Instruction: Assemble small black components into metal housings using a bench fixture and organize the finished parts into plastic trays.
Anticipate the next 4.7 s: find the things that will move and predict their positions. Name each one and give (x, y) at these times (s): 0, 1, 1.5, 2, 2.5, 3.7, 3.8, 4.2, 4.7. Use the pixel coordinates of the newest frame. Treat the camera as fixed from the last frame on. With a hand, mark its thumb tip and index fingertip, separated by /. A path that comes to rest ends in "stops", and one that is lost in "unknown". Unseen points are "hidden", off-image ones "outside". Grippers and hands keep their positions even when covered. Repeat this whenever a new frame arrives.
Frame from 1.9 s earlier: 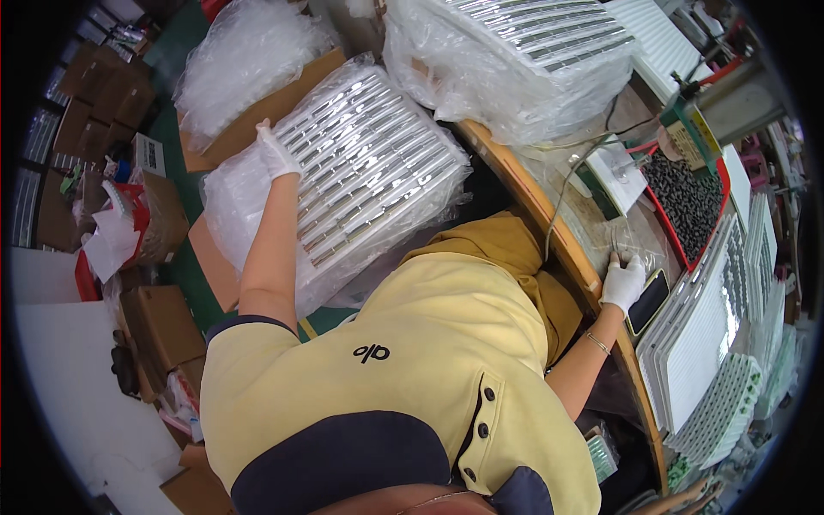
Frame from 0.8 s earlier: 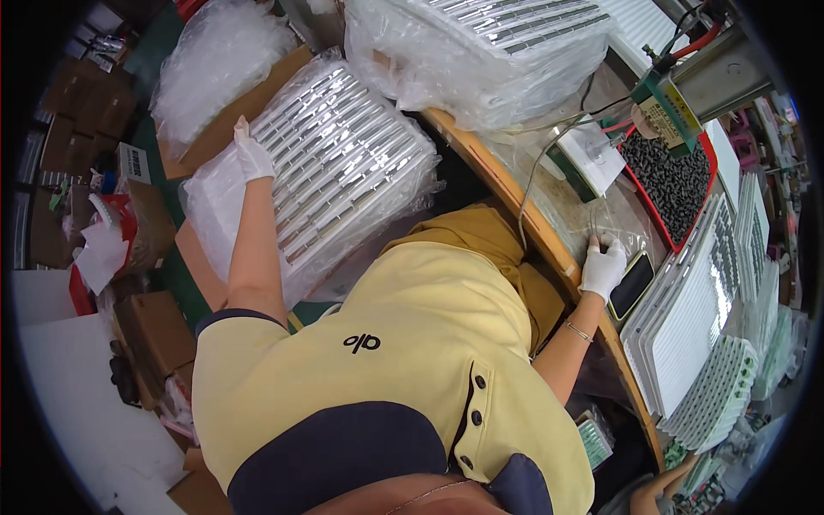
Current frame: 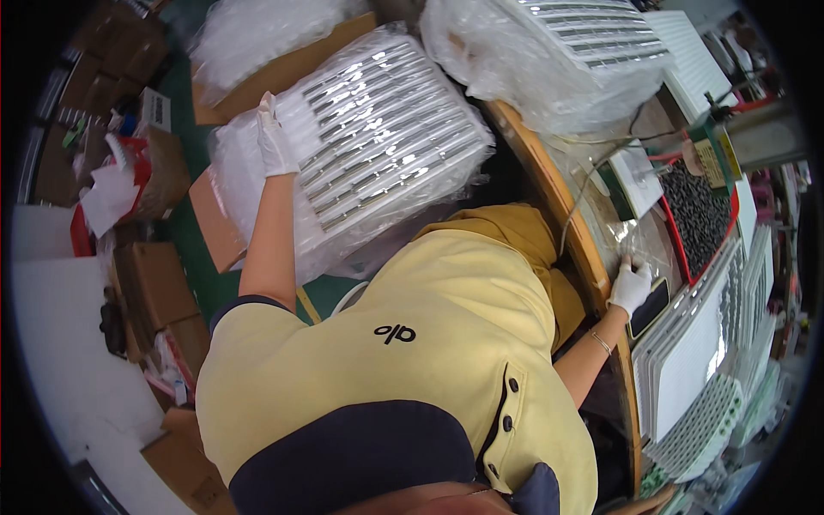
curved metal tweezers: (627, 250) (628, 250) (627, 251) (628, 261) (634, 246) (632, 257) (638, 265) (656, 263) (676, 231)
silver tube housing: hidden hidden hidden hidden hidden hidden hidden (579, 56) (623, 206)
left hand: (260, 108)/(268, 96) (290, 117)/(298, 104) (433, 101)/(420, 75) (433, 92)/(428, 66) (695, 343)/(717, 330) (551, 110)/(559, 110) (576, 78)/(577, 67) (579, 62)/(574, 51) (618, 216)/(621, 203)
right hand: (627, 257)/(632, 261) (627, 255)/(630, 260) (627, 255)/(631, 260) (628, 262)/(634, 263) (627, 254)/(639, 254) (628, 265)/(627, 259) (633, 270)/(635, 262) (658, 263)/(658, 264) (679, 241)/(677, 238)

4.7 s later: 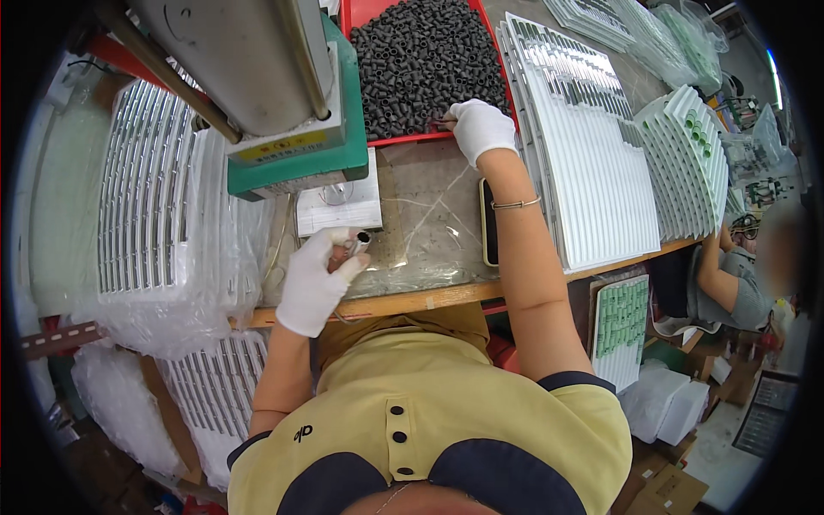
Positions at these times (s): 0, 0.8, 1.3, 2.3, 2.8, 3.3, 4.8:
curved metal tweezers: (444, 121) (472, 198) (588, 140) (437, 226) (384, 209) (339, 178) (478, 115)
silver tube housing: (358, 243) (422, 214) (431, 210) (384, 234) hidden hidden hidden
shiny metal inner tube: hidden hidden hidden (423, 221) (378, 198) (352, 171) hidden
bunch of assembled silver tubes: hidden hidden hidden hidden hidden (268, 195) (147, 278)
left hand: (364, 262)/(354, 242) (430, 226)/(423, 204) (440, 223)/(437, 203) (401, 246)/(394, 225) (363, 219)/(338, 200) (286, 205)/(282, 195) (169, 272)/(159, 270)
right hand: (457, 125)/(453, 123) (490, 202)/(492, 196) (598, 160)/(596, 153) (425, 234)/(433, 212) (373, 215)/(378, 194) (344, 189)/(353, 171) (490, 122)/(489, 120)

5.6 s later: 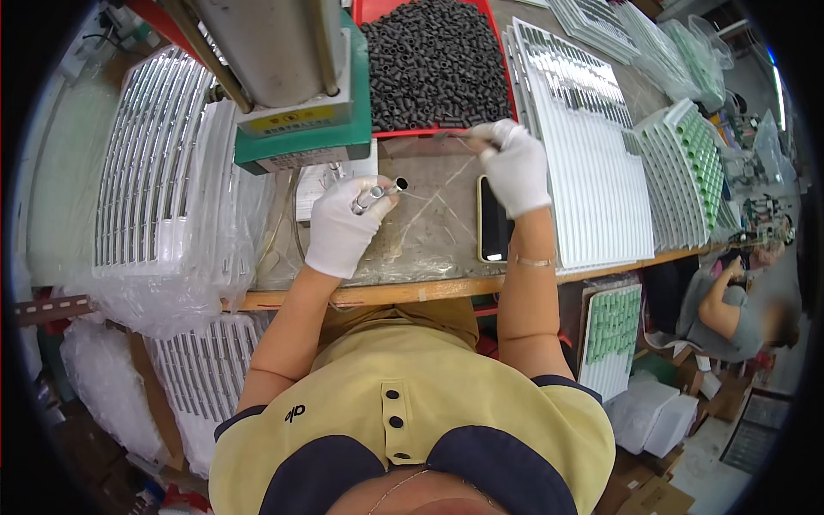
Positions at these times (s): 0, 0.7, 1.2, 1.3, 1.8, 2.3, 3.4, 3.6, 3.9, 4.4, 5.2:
curved metal tweezers: (458, 136) (622, 143) (636, 137) (610, 138) (388, 217) (342, 164) (382, 229) (411, 224) (477, 134) (450, 109) (452, 197)
silver tube housing: (394, 188) (403, 205) (407, 203) (396, 206) (357, 224) hidden hidden hidden hidden hidden hidden
silver tube housing: hidden hidden hidden hidden hidden hidden hidden hidden hidden (141, 234) (413, 198)
shiny metal inner tube: hidden hidden (643, 132) (614, 132) (381, 210) (354, 161) hidden hidden hidden hidden hidden
bunch of assembled silver tubes: (368, 198) (376, 213) (370, 208) (364, 213) (335, 235) (289, 170) (346, 259) (253, 294) (145, 238) (131, 255) (394, 204)
left hand: (391, 203)/(384, 189) (406, 215)/(403, 202) (408, 213)/(400, 196) (403, 219)/(395, 202) (372, 232)/(359, 217) (314, 175)/(308, 164) (353, 265)/(338, 255) (260, 272)/(246, 269) (150, 246)/(132, 231) (158, 253)/(144, 239) (416, 211)/(404, 196)
right hand: (477, 142)/(473, 137) (619, 148)/(623, 151) (631, 139)/(637, 143) (604, 141)/(604, 143) (380, 224)/(382, 205) (345, 174)/(353, 157) (367, 244)/(369, 229) (401, 238)/(410, 207) (479, 141)/(483, 134) (464, 114)/(460, 111) (474, 197)/(470, 188)

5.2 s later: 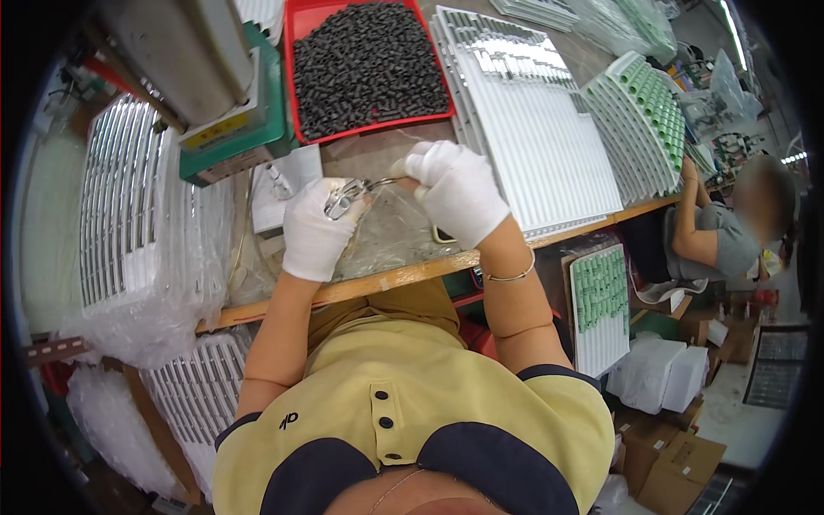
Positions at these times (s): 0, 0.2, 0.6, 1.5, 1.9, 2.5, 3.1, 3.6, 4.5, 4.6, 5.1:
curved metal tweezers: (389, 182) (440, 112) (411, 138) (330, 222) (328, 200) (287, 183) (318, 213) (391, 137) (364, 137) (359, 168) (432, 137)
silver tube housing: (357, 192) (335, 193) (328, 198) (309, 236) (299, 217) hidden hidden hidden hidden hidden hidden
shiny metal inner tube: hidden hidden hidden (318, 214) (323, 193) (291, 170) hidden hidden hidden hidden hidden
small black insert: hidden hidden hidden hidden hidden hidden hidden hidden (333, 151) (336, 179) hidden
bunch of assembled silver tubes: (340, 201) (314, 203) (307, 206) (287, 243) (273, 225) (234, 219) (287, 249) (107, 291) (294, 207) (305, 203) (305, 205)
left hand: (361, 203)/(348, 191) (337, 202)/(338, 189) (333, 212)/(324, 197) (319, 240)/(305, 224) (306, 223)/(286, 200) (240, 220)/(246, 215) (308, 260)/(291, 249) (117, 284)/(100, 285) (322, 210)/(309, 204) (332, 204)/(319, 199) (327, 221)/(321, 204)
right hand: (411, 178)/(405, 170) (461, 112)/(455, 109) (492, 68)/(503, 67) (319, 229)/(318, 208) (314, 212)/(314, 192) (292, 192)/(303, 177) (308, 223)/(309, 218) (396, 146)/(405, 138) (385, 130)/(384, 126) (386, 162)/(380, 156) (445, 136)/(440, 129)

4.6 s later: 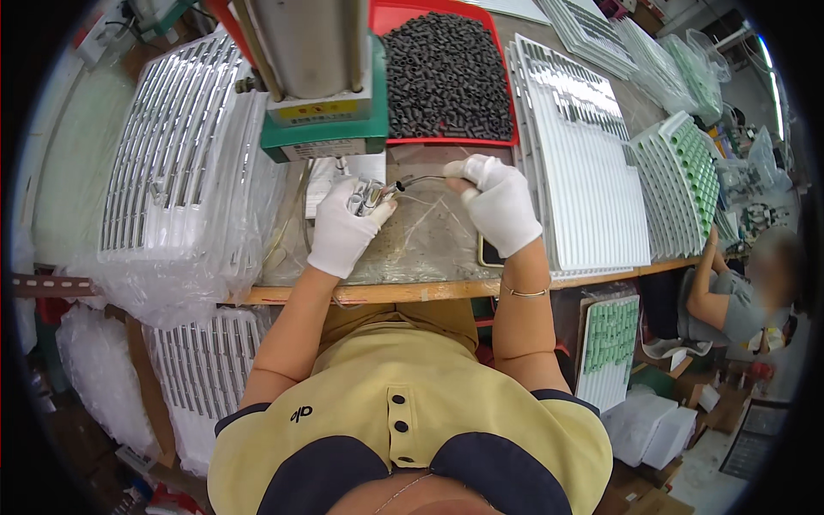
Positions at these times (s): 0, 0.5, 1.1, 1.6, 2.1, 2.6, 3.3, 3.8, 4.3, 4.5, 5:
curved metal tweezers: (429, 178) (502, 164) (563, 107) (451, 198) (384, 221) (348, 170) (370, 233) (479, 178) (450, 124) (447, 122) (439, 187)
silver tube housing: (388, 192) (392, 197) (382, 204) (372, 218) (361, 217) hidden hidden hidden hidden hidden hidden
silver tube housing: hidden hidden hidden hidden hidden hidden hidden hidden (143, 252) (308, 246) (405, 193)
shiny metal inner tube: hidden hidden hidden (433, 194) (384, 210) (355, 161) hidden hidden hidden hidden hidden
bunch of assembled silver tubes: (366, 198) (370, 201) (351, 201) (342, 219) (342, 223) (286, 166) (334, 248) (126, 228) (129, 264) (283, 250) (383, 198)
left hand: (392, 206)/(380, 197) (389, 223)/(385, 204) (387, 218)/(381, 199) (377, 232)/(369, 214) (374, 231)/(359, 211) (316, 172)/(307, 165) (356, 257)/(336, 246) (142, 234)/(120, 224) (160, 262)/(147, 239) (307, 260)/(295, 237) (399, 212)/(388, 199)
right hand: (456, 178)/(451, 170) (515, 165)/(511, 158) (559, 109)/(575, 112) (435, 203)/(440, 189) (378, 225)/(381, 208) (356, 182)/(365, 168) (358, 247)/(360, 229) (469, 182)/(475, 173) (455, 127)/(457, 124) (458, 127)/(457, 126) (457, 192)/(457, 182)

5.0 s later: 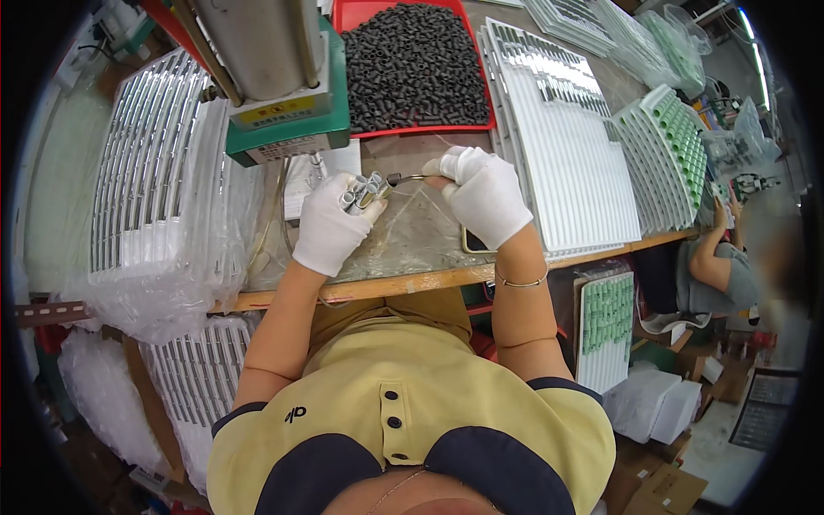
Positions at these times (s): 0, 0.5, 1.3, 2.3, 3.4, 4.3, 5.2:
curved metal tweezers: (415, 178) (501, 145) (544, 98) (348, 168) (360, 263) (355, 248) (394, 215)
silver tube housing: (382, 187) (370, 196) (364, 212) hidden hidden hidden hidden
shiny metal inner tube: hidden hidden (546, 86) (347, 159) hidden hidden hidden
bunch of assembled silver tubes: (360, 193) (349, 204) (331, 212) (315, 165) (332, 296) (212, 431) hidden
left hand: (378, 206)/(366, 194) (388, 220)/(382, 203) (364, 222)/(357, 205) (328, 183)/(311, 170) (357, 308)/(343, 296) (227, 439)/(215, 434) (179, 432)/(178, 429)
right hand: (433, 181)/(433, 171) (513, 147)/(506, 142) (543, 94)/(548, 99) (346, 173)/(355, 161) (348, 273)/(352, 265) (348, 244)/(353, 240) (385, 212)/(390, 213)

